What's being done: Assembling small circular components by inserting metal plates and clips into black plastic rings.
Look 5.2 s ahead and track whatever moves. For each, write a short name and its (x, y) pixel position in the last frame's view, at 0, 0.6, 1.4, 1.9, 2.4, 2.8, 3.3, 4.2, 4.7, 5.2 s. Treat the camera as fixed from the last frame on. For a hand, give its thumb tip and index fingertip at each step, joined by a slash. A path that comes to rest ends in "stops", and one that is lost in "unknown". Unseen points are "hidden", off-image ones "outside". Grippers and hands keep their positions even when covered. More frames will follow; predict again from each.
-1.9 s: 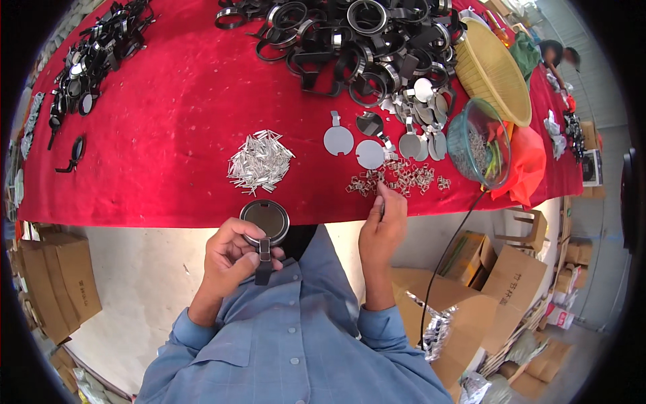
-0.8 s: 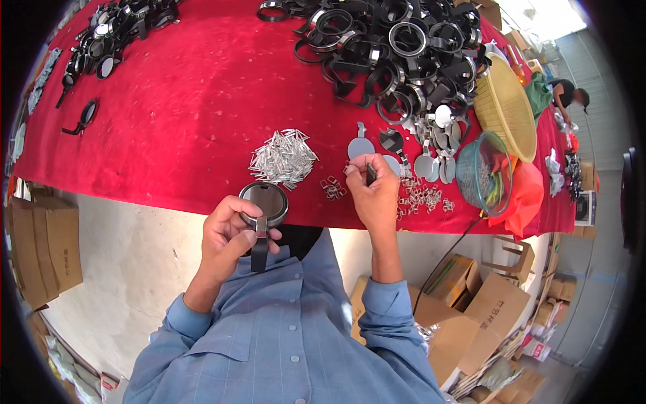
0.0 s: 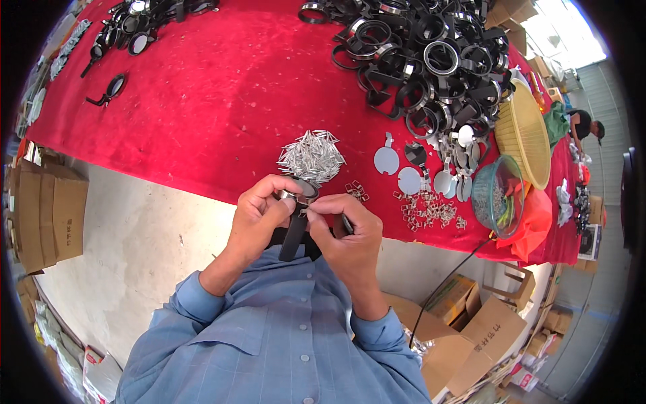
black ring with handle and fitted metal lid: (301, 194) (288, 195) (228, 179) (236, 181) (258, 186) (269, 185) (267, 178) (243, 164) (237, 169) (216, 129)
small black hand tool: (344, 224) (346, 204) (305, 183) (284, 176) (308, 186) (309, 207) (310, 212) (297, 195) (262, 203) (302, 193)
left hand: (288, 202)/(298, 189) (276, 198)/(286, 185) (208, 177)/(223, 167) (219, 187)/(230, 174) (236, 191)/(245, 179) (253, 196)/(259, 181) (258, 199)/(258, 179) (258, 204)/(247, 184) (264, 201)/(247, 183) (229, 137)/(224, 118)
right hand: (313, 213)/(317, 208) (315, 193)/(320, 186) (297, 179)/(297, 171) (292, 176)/(295, 169) (290, 176)/(291, 168) (278, 193)/(280, 189) (279, 201)/(280, 199) (279, 197)/(294, 180) (245, 209)/(263, 199) (291, 187)/(293, 189)

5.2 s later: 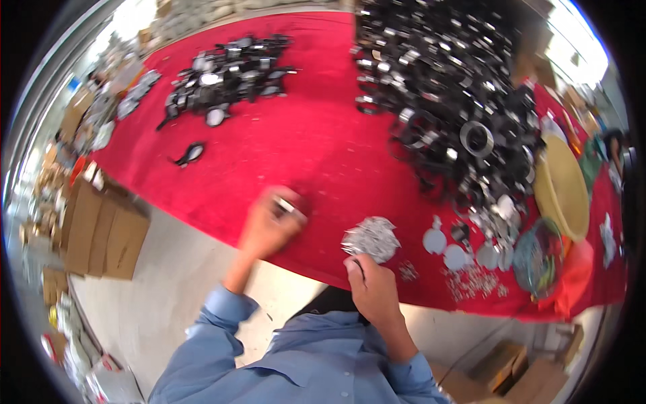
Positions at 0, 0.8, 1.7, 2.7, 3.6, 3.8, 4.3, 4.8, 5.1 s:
black ring with steel band and handle: hidden (398, 132) (370, 221) (381, 258) (372, 282) (377, 287) (359, 277) (362, 268) (359, 269)
round metal plate with tab: (434, 240) (421, 227) (423, 232) (391, 258) (372, 281) (378, 287) (361, 274) (366, 263) (364, 265)
small black hand tool: (358, 268) (438, 228) (442, 274) (403, 303) (407, 299) (407, 298) (438, 268) (424, 285) (394, 292)
left hand: (298, 216)/(294, 200) (384, 161)/(386, 146) (359, 240)/(380, 221) (376, 275)/(380, 270) (362, 282)/(376, 278) (366, 303)/(377, 276) (344, 292)/(353, 281) (350, 276)/(361, 263) (352, 274)/(359, 264)
right hand: (350, 263)/(351, 264) (428, 218)/(435, 219) (428, 258)/(433, 256) (393, 283)/(398, 280) (391, 285)/(388, 274) (394, 285)/(388, 280) (440, 271)/(442, 262) (404, 271)/(407, 268) (372, 280)/(376, 276)

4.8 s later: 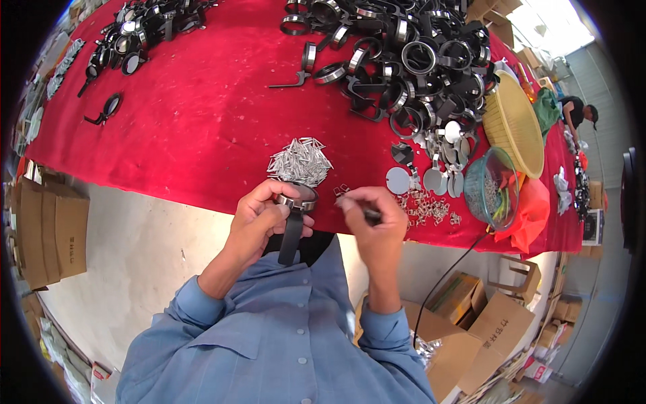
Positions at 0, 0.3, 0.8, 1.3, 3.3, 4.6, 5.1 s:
black ring with steel band and handle: (297, 198) (293, 201) (257, 190) (239, 188) (268, 201) (267, 192) (271, 196)
round metal plate with tab: (300, 192) (299, 194) (261, 183) (244, 181) (274, 191) (271, 185) (276, 189)
small black hand tool: (371, 215) (337, 224) (342, 202) (302, 198) (299, 223) (305, 210) (295, 218)
left hand: (283, 208)/(295, 193) (286, 207)/(293, 195) (244, 193)/(256, 179) (229, 195)/(239, 180) (263, 206)/(269, 193) (263, 207)/(266, 191) (259, 202)/(266, 191)
right hand: (346, 200)/(349, 195) (309, 212)/(313, 206) (328, 194)/(328, 187) (297, 199)/(309, 195) (279, 209)/(280, 193) (280, 201)/(278, 206) (277, 201)/(277, 205)

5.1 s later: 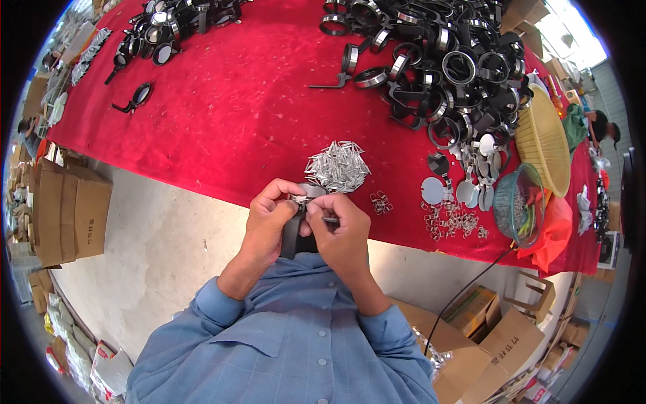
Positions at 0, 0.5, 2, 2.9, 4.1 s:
black ring with steel band and handle: (306, 198) (298, 187) (255, 163) hidden hidden
black ring with steel band and handle: (348, 62) (348, 62) (348, 62) (345, 61) (352, 178)
round metal plate with tab: (312, 191) (299, 180) (256, 152) hidden hidden
round metal plate with tab: (433, 191) (433, 191) (433, 191) (427, 181) (378, 165)
small black hand tool: (330, 221) (347, 203) (405, 198) (455, 188) (410, 210)
left hand: (294, 202)/(301, 193) (288, 198)/(292, 184) (267, 184)/(259, 150) (338, 85)/(334, 69) (345, 223)/(346, 192)
right hand: (312, 204)/(312, 207) (337, 199)/(332, 198) (403, 199)/(402, 189) (448, 189)/(454, 176) (392, 195)/(401, 191)

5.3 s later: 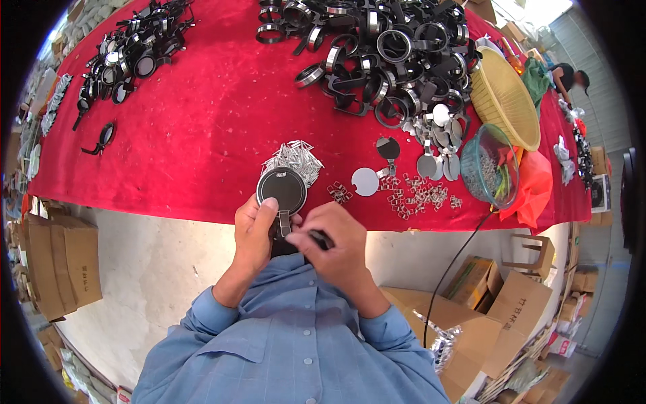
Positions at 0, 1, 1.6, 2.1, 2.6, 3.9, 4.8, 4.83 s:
black ring with steel band and handle: (282, 192) (272, 209) (265, 192) (265, 188) (264, 188) (275, 208) (244, 197) (244, 198)
round metal plate with tab: (282, 190) (274, 209) (270, 188) (269, 184) (268, 183) (282, 201) (251, 191) (252, 192)
small black hand tool: (320, 239) (348, 188) (363, 173) (395, 154) (395, 153) (339, 200) (302, 200) (301, 200)
small tangle of wire spring clips: (339, 192) (335, 193) (329, 173) (365, 156) (365, 158) stops
left hand: (270, 197)/(285, 191) (269, 243)/(271, 224) (264, 220)/(269, 197) (261, 209)/(266, 191) (258, 210)/(265, 189) (268, 204)/(281, 196) (243, 208)/(246, 193) (243, 208)/(247, 193)
right hand: (292, 233)/(307, 228) (341, 185)/(347, 182) (344, 170)/(344, 165) (377, 147)/(379, 144) (374, 146)/(375, 142) (321, 189)/(316, 186) (304, 205)/(309, 196) (304, 205)/(309, 196)

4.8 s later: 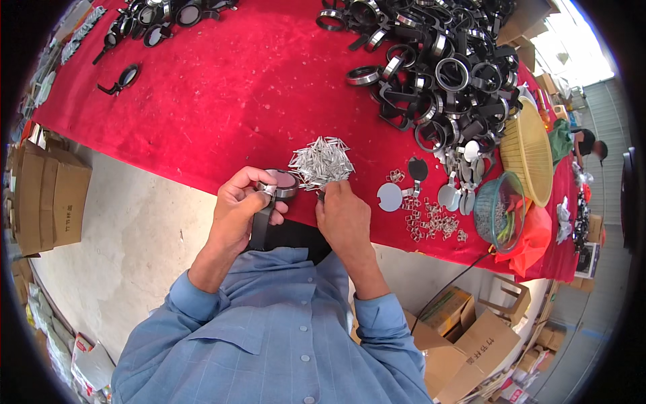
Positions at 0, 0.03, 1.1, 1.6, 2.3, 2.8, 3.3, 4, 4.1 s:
black ring with steel band and handle: (278, 186) (278, 187) (295, 198) (273, 170) (278, 180) (220, 111) hidden hidden hidden
black ring with steel band and handle: (363, 76) (363, 76) (363, 76) (363, 76) (363, 76) (363, 76) (363, 77) (265, 70) (254, 104)
round metal plate with tab: (281, 179) (281, 180) (299, 188) (273, 165) (282, 180) (224, 103) hidden hidden hidden
round metal plate with tab: (390, 197) (390, 197) (390, 197) (390, 197) (390, 197) (390, 196) (385, 198) (376, 200) (385, 200)
small black hand tool: (321, 197) (321, 197) (318, 228) (335, 199) (294, 225) (416, 198) (414, 199) (396, 224) (405, 229)
left hand: (265, 193)/(272, 179) (266, 193)/(273, 179) (284, 207)/(292, 193) (269, 197)/(272, 180) (292, 216)/(289, 202) (234, 122)/(232, 96) (349, 89)/(347, 69) (249, 78)/(263, 86) (242, 105)/(256, 106)
right hand: (322, 203)/(330, 195) (322, 203)/(330, 195) (303, 210)/(308, 198) (330, 204)/(330, 193) (281, 217)/(299, 222) (415, 202)/(419, 190) (405, 197)/(412, 188) (389, 219)/(394, 212) (397, 220)/(402, 216)

